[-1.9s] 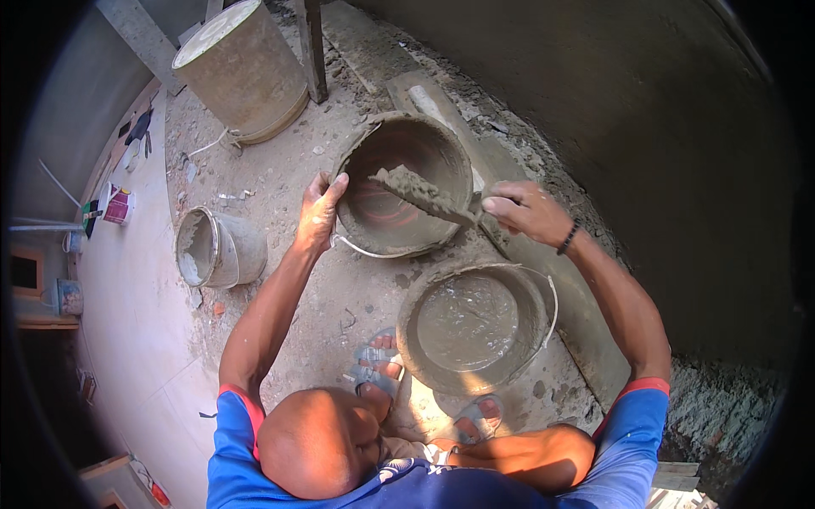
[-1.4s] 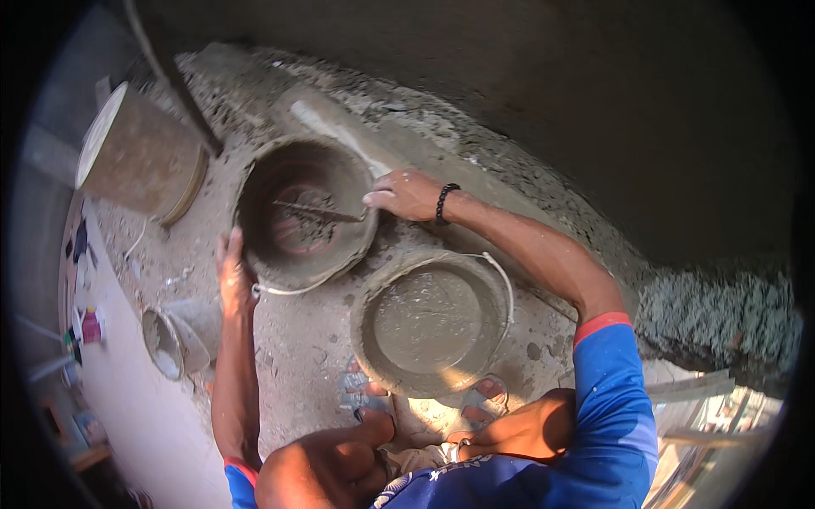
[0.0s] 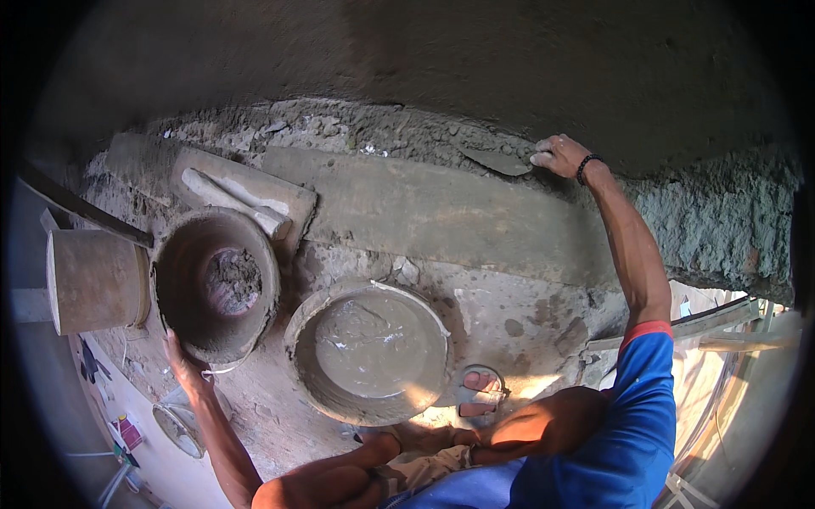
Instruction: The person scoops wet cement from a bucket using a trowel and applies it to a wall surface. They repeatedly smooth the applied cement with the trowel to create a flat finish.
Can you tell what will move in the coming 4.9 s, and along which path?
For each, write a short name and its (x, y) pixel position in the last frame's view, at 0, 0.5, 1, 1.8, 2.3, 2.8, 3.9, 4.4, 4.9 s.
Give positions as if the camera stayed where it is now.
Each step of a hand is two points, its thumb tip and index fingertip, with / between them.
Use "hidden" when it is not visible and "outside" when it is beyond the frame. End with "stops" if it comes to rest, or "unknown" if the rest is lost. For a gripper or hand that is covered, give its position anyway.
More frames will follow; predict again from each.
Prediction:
cement-coated white bucket with cracked rim: (216, 288) (216, 286) (221, 282) (221, 282) (222, 285) (205, 318) hidden hidden hidden
metal trowel with wooden handle: (509, 163) (493, 156) (491, 152) (237, 290) (488, 162) (381, 174) (91, 371) hidden hidden
left hand: (168, 333)/(174, 318) (169, 330)/(174, 316) (171, 330)/(176, 320) (171, 330)/(180, 320) (171, 329)/(179, 320) (174, 358)/(173, 358) unknown
right hand: (535, 157)/(536, 148) (515, 152)/(521, 146) (506, 155)/(514, 147) (253, 275)/(266, 279) (488, 155)/(497, 158) (428, 196)/(427, 178) outside/(162, 429) unknown

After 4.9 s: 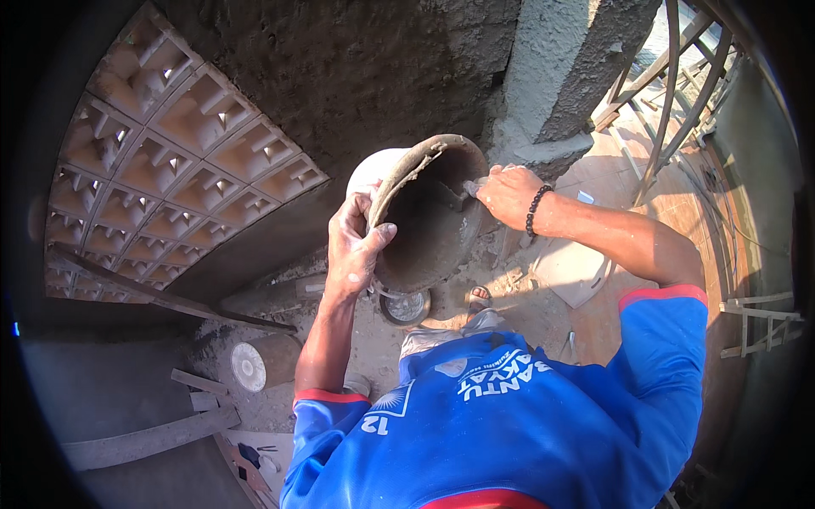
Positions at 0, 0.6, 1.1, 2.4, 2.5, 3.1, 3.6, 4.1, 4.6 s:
cement-coated white bucket with cracked rim: (418, 213) (486, 186) (457, 221) (426, 179) (424, 182) (401, 205) (393, 204) (407, 203) (432, 170)
metal trowel with wooden handle: (458, 197) (489, 215) (449, 251) (508, 152) (505, 150) (497, 111) (485, 104) (483, 101) (488, 151)
left hand: (388, 230)/(373, 224) (477, 211)/(458, 202) (425, 236)/(404, 226) (387, 190)/(378, 184) (385, 192)/(376, 186) (365, 220)/(357, 214) (358, 219)/(350, 213) (369, 209)/(363, 201) (395, 177)/(388, 170)
right hand: (492, 203)/(493, 202) (516, 230)/(491, 215) (494, 271)/(488, 257) (506, 184)/(509, 173) (505, 183)/(510, 173) (488, 119)/(491, 121) (477, 102)/(481, 104) (469, 116)/(483, 110) (514, 168)/(512, 165)

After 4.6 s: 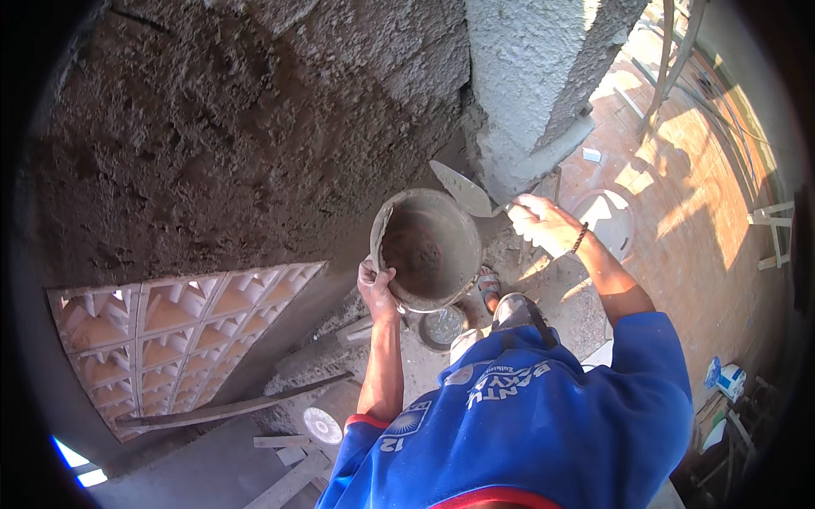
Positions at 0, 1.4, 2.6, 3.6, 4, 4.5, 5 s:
cement-coated white bucket with cracked rim: (425, 248) (401, 318) (408, 254) (400, 277) (405, 277) (411, 273) (408, 284)
metal trowel with wooden handle: (481, 204) (450, 292) (476, 229) (469, 108) (465, 114) (456, 144) (469, 120)
left hand: (390, 272)/(380, 267) (399, 336)/(381, 326) (372, 280)/(361, 272) (370, 305)/(361, 299) (373, 302)/(363, 295) (377, 297)/(367, 291) (375, 310)/(365, 303)
right hand: (515, 221)/(512, 209) (463, 287)/(457, 269) (495, 247)/(502, 260) (461, 117)/(464, 120) (460, 129)/(467, 122) (461, 175)/(467, 152) (457, 138)/(462, 134)

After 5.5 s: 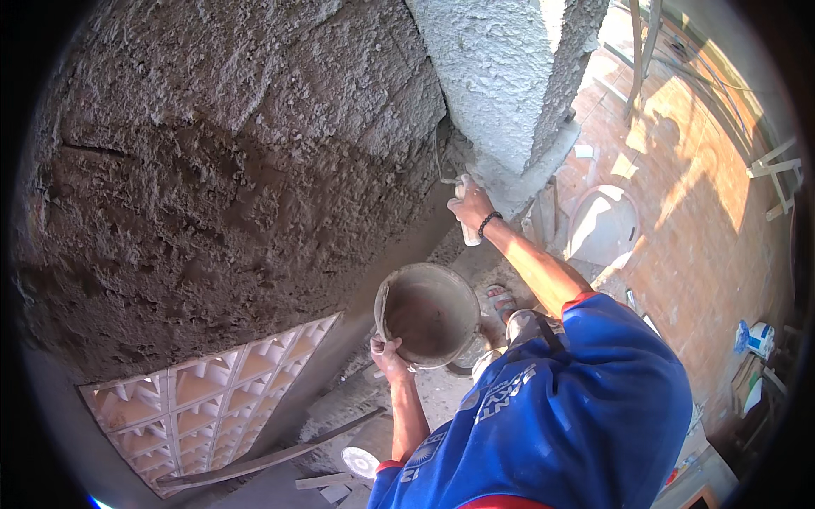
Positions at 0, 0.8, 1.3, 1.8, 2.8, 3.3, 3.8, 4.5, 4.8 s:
cement-coated white bucket with cracked rim: (427, 314) (428, 329) (425, 324) (411, 361) (384, 425) (377, 453) (385, 436) (379, 360) (400, 355)
metal trowel with wooden handle: (451, 176) (448, 151) (457, 202) (414, 313) (394, 366) (415, 374) (408, 390) (444, 328) (484, 219)
left hand: (396, 344)/(386, 338) (402, 362)/(390, 355) (398, 356)/(389, 353) (380, 394)/(364, 385) (373, 439)/(356, 439) (382, 466)/(364, 463) (377, 456)/(356, 452) (352, 393)/(339, 386) (371, 384)/(360, 380)
right hand: (453, 201)/(463, 184) (441, 166)/(448, 157) (479, 228)/(479, 202) (450, 313)/(449, 305) (414, 356)/(416, 344) (420, 373)/(428, 354) (426, 391)/(435, 381) (474, 340)/(476, 342) (501, 238)/(501, 244)

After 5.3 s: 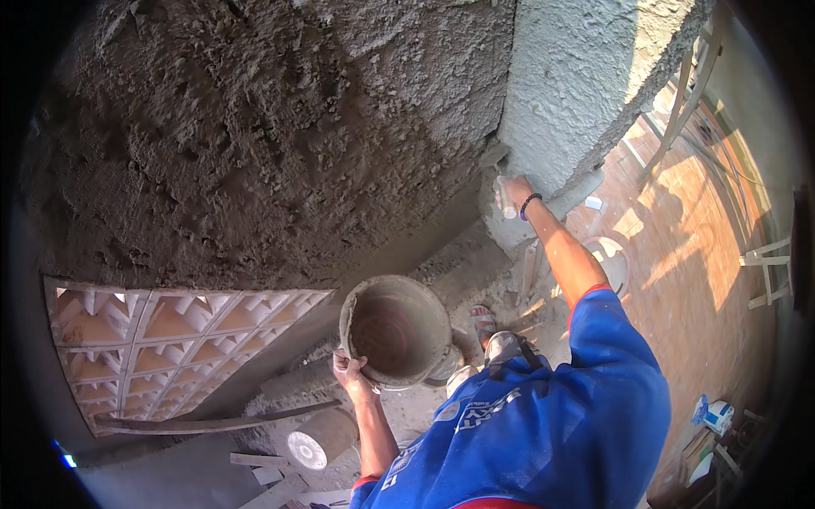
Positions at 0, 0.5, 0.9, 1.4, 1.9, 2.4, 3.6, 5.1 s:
cement-coated white bucket with cracked rim: (395, 330) (414, 309) (420, 310) (419, 334) (428, 314) (409, 328) (340, 460) (355, 462)
metal trowel with wooden handle: (498, 169) (485, 165) (488, 202) (478, 190) (488, 223) (453, 297) (382, 371) (359, 415)
left hand: (361, 361)/(351, 353) (376, 334)/(367, 326) (379, 338)/(370, 330) (382, 360)/(373, 352) (392, 347)/(384, 337) (384, 365)/(372, 353) (329, 479)/(314, 477) (343, 483)/(326, 479)
right hand: (499, 176)/(497, 186) (481, 185)/(482, 185) (487, 226)/(503, 210) (472, 207)/(486, 200) (491, 251)/(486, 241) (491, 306)/(485, 299) (442, 377)/(424, 360) (393, 408)/(383, 397)

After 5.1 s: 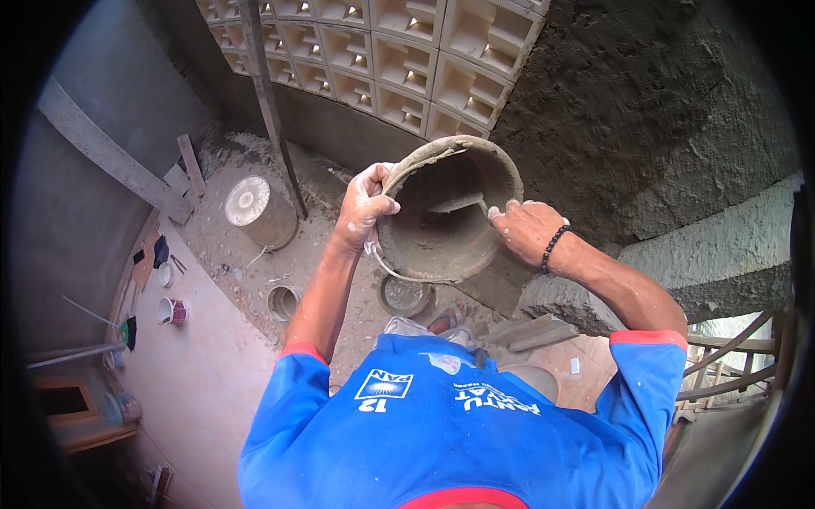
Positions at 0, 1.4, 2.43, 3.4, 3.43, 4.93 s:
cement-coated white bucket with cracked rim: (448, 209) (458, 203) (459, 225) (454, 214) (454, 215) (448, 234)
metal trowel with wooden handle: (471, 202) (498, 184) (461, 293) (514, 233) (517, 232) (595, 287)
left hand: (395, 208)/(389, 187) (428, 219)/(423, 201) (447, 260)/(440, 244) (431, 231)/(419, 215) (431, 230)/(419, 213) (413, 217)/(415, 205)
right hand: (508, 227)/(506, 217) (514, 216)/(518, 206) (486, 284)/(464, 298) (554, 265)/(548, 237) (559, 262)/(551, 234) (570, 298)/(574, 297)

